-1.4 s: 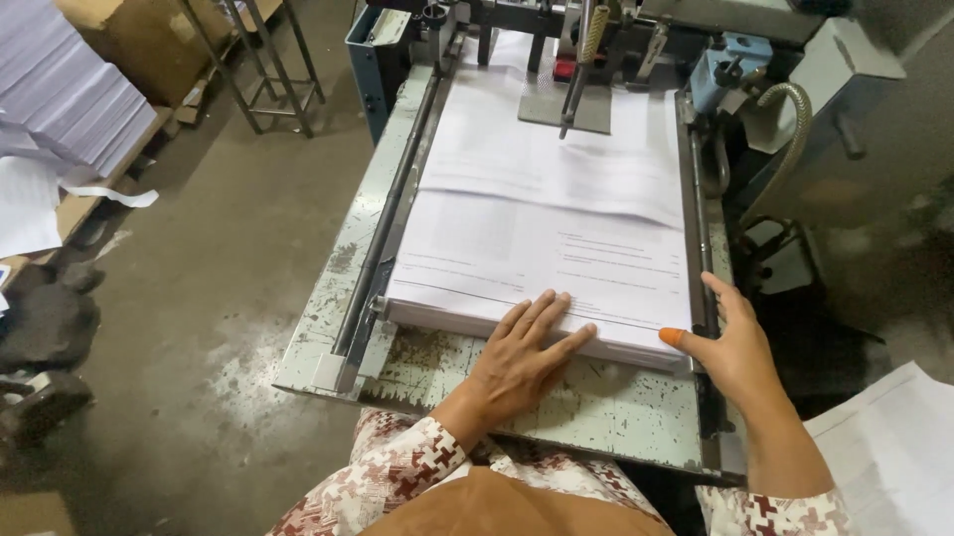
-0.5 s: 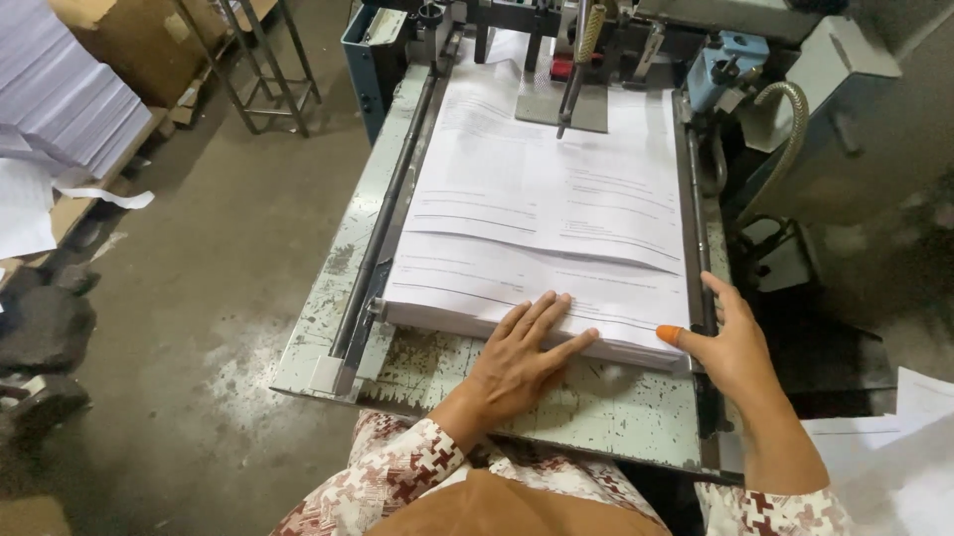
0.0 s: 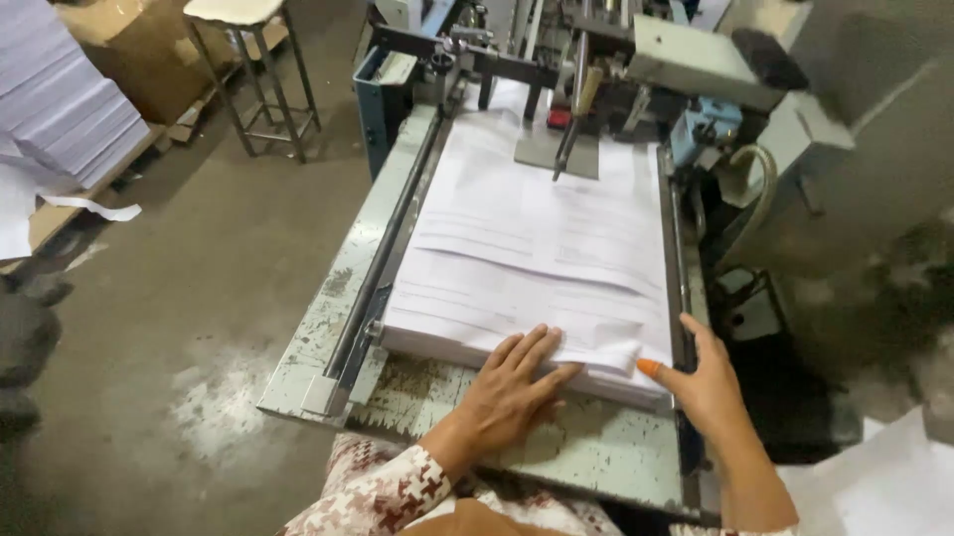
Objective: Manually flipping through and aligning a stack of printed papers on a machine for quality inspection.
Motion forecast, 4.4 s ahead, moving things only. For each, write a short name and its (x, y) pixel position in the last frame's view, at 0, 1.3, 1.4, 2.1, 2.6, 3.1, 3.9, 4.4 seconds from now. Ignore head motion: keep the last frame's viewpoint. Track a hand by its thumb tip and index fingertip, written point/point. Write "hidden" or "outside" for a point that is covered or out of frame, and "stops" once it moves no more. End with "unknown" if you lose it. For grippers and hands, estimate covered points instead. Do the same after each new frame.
left hand: (562, 403)/(578, 363) (542, 396)/(573, 363) (545, 396)/(574, 362) (556, 398)/(578, 361) (547, 394)/(582, 353) (542, 394)/(576, 355) (544, 400)/(579, 359) (536, 396)/(575, 356)
right hand: (644, 362)/(685, 316) (588, 289)/(572, 287) (581, 303)/(566, 299) (632, 342)/(657, 294) (649, 350)/(684, 315) (645, 356)/(668, 315) (600, 317)/(586, 308) (635, 354)/(657, 295)

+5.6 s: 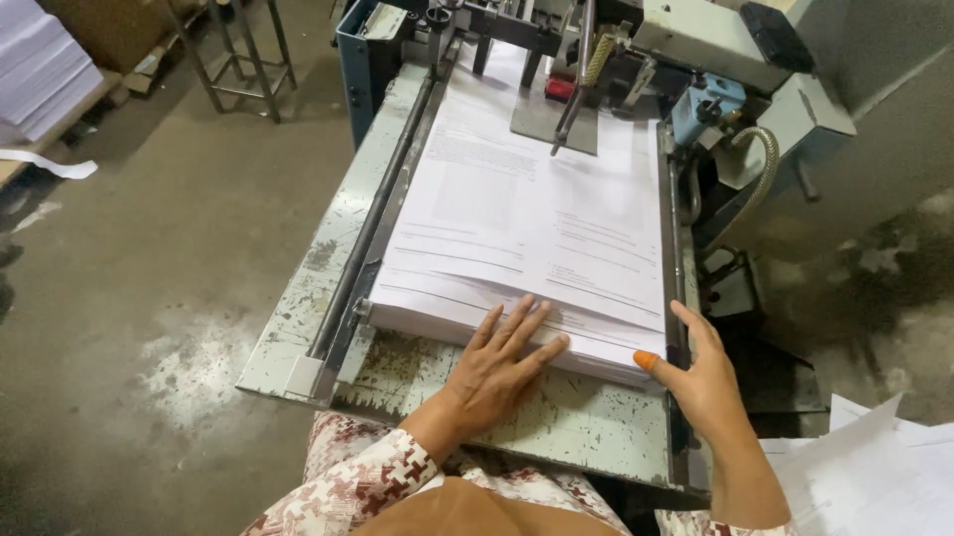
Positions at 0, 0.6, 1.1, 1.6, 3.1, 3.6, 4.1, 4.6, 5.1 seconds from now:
right hand: (635, 354)/(673, 303) (631, 359)/(635, 329) (577, 315)/(570, 287) (580, 319)/(571, 317) (517, 174)/(498, 131) (452, 104)/(469, 99) (454, 145)/(459, 130) (600, 302)/(607, 265) (632, 343)/(664, 296)

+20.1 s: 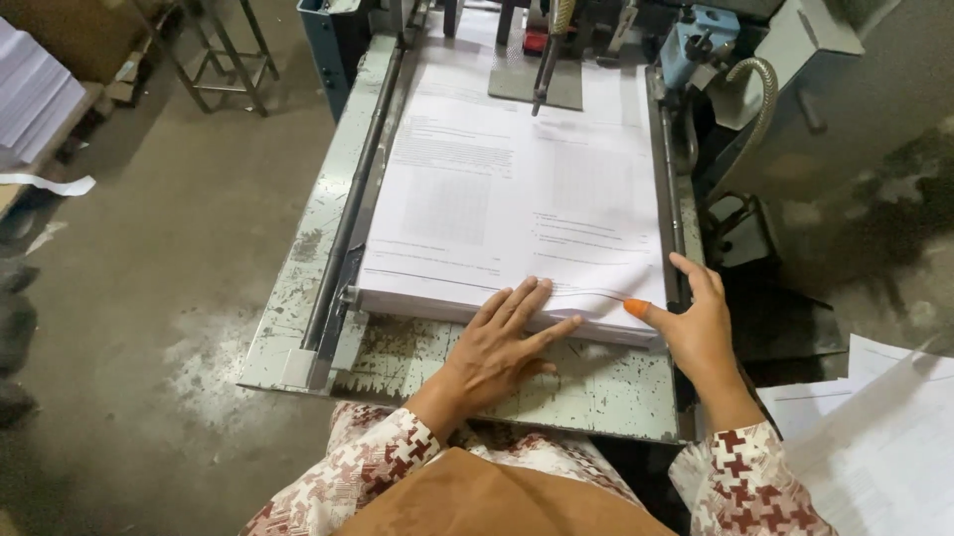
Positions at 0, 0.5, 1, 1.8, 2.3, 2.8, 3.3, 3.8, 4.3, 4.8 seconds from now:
left hand: (559, 368)/(579, 317) (557, 365)/(579, 317) (554, 363)/(576, 316) (549, 360)/(569, 308) (547, 357)/(570, 309) (547, 357)/(570, 310) (523, 345)/(569, 312) (522, 350)/(568, 310) (550, 356)/(573, 314) (542, 354)/(570, 310)
right hand: (624, 303)/(674, 256) (626, 305)/(673, 258) (627, 307)/(673, 255) (630, 309)/(675, 256) (629, 310)/(675, 256) (622, 264)/(622, 220) (616, 265)/(600, 268) (634, 297)/(653, 239) (626, 303)/(669, 250) (630, 306)/(672, 250)

